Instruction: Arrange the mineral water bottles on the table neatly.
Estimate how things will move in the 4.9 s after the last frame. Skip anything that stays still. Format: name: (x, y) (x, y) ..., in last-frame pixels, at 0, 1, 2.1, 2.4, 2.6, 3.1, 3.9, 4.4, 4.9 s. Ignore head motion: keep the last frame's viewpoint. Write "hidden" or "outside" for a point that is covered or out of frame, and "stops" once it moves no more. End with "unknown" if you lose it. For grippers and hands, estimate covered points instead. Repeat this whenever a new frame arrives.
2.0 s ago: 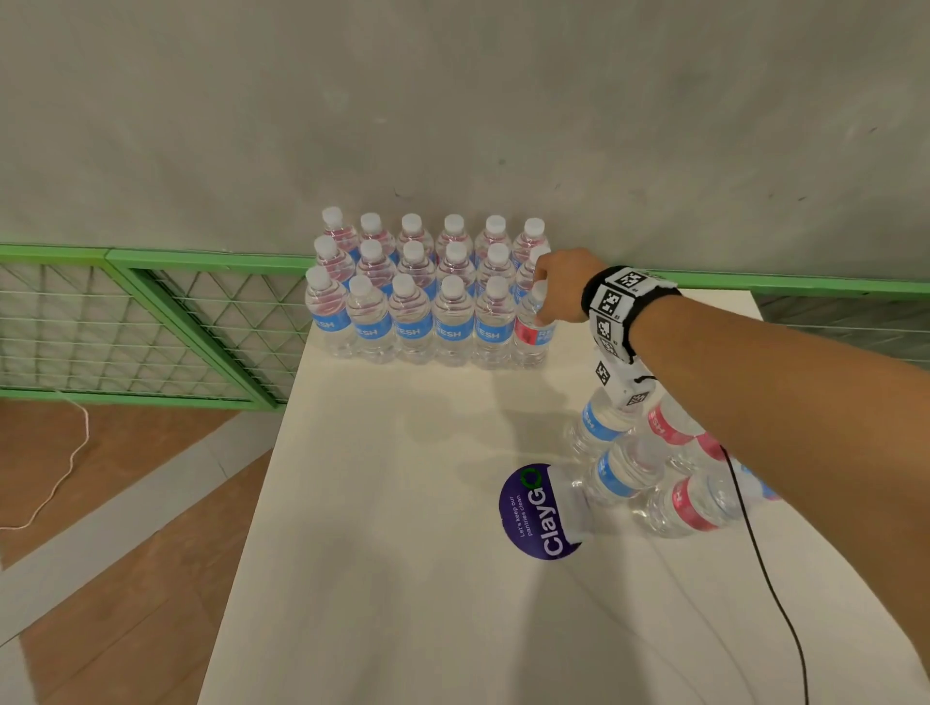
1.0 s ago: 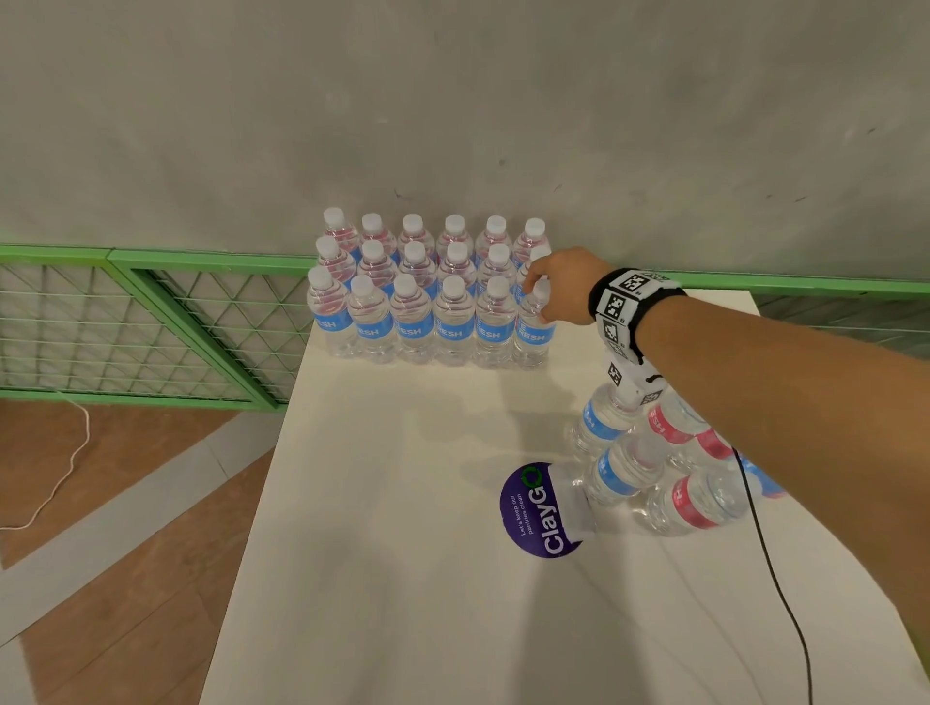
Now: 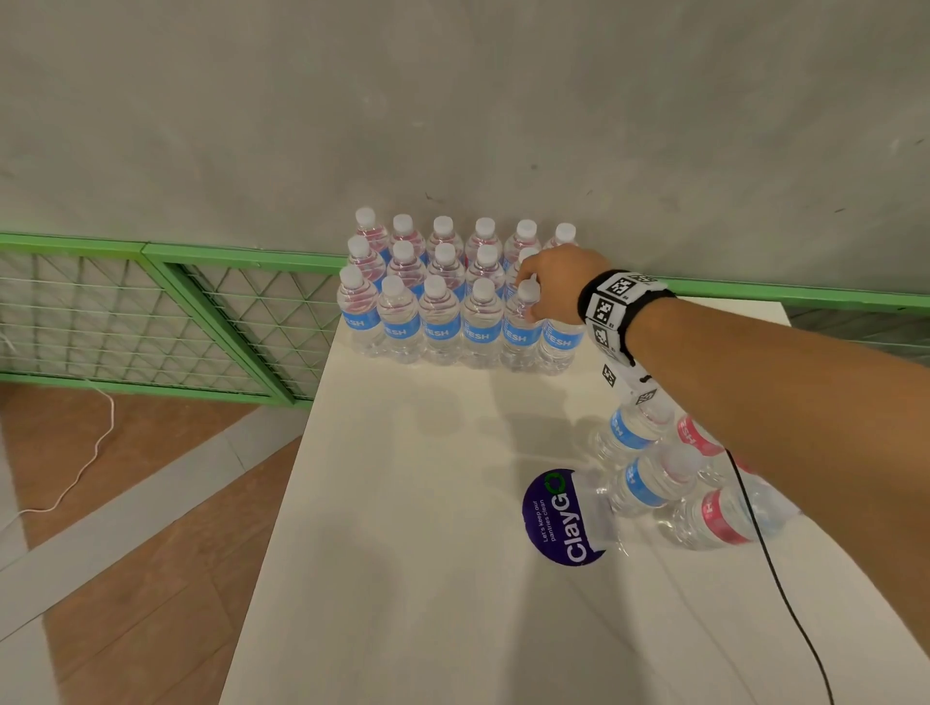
small water bottle with blue and pink label: (650, 481) (650, 481) (666, 490) (578, 521) (449, 493) (338, 376) (358, 351) stops
small water bottle with blue and pink label: (722, 516) (722, 516) (719, 507) (687, 533) (575, 499) (415, 386) (399, 355) stops

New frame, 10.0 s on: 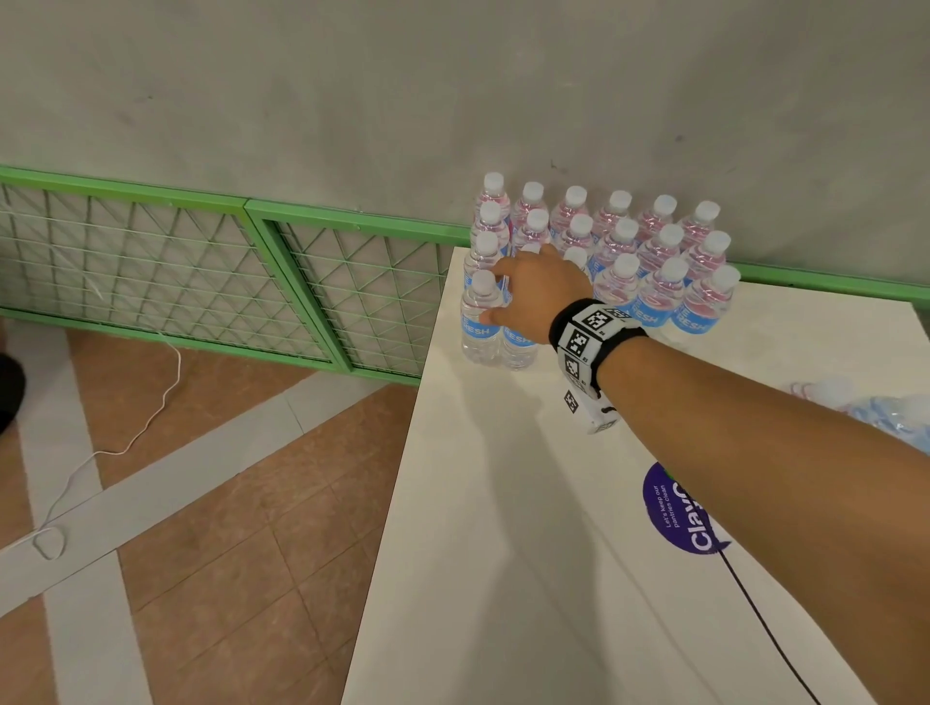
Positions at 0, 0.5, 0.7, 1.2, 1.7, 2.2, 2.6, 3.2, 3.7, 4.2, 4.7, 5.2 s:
small water bottle with blue and pink label: outside outside outside outside outside outside outside (693, 487) (546, 393) (528, 382) stops
small water bottle with blue and pink label: hidden hidden hidden outside outside outside outside (803, 501) (604, 375) (572, 326) stops

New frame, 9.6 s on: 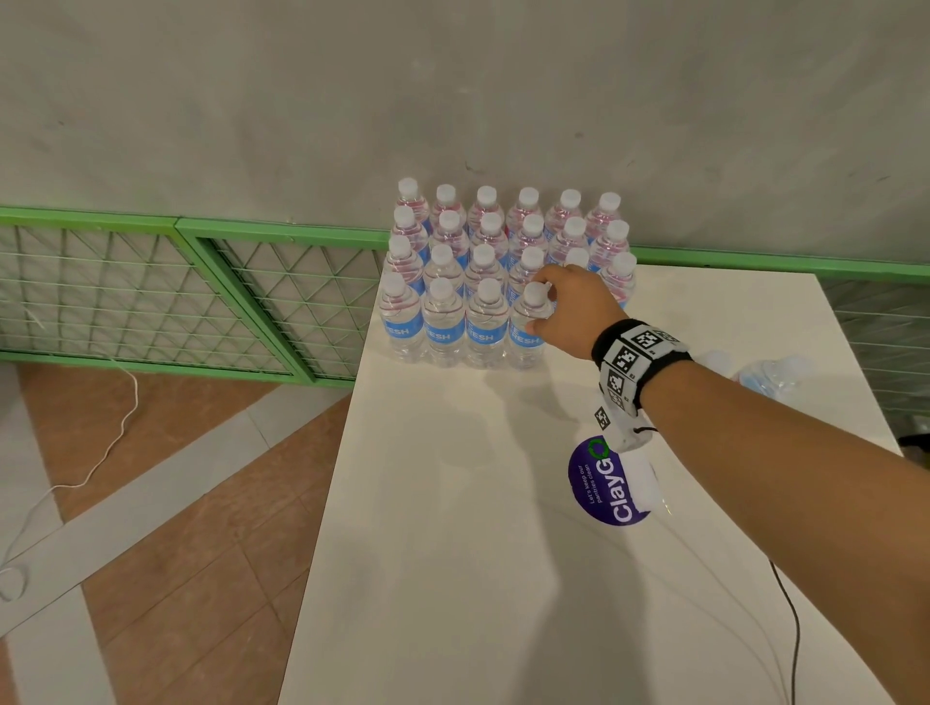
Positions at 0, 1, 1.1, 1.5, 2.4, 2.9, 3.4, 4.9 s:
small water bottle with blue and pink label: (713, 363) (713, 363) (713, 363) (713, 363) (806, 399) (645, 351) (631, 342) (624, 332)
small water bottle with blue and pink label: (769, 379) (769, 379) (769, 379) (769, 379) (748, 392) (642, 355) (626, 341) (622, 339)

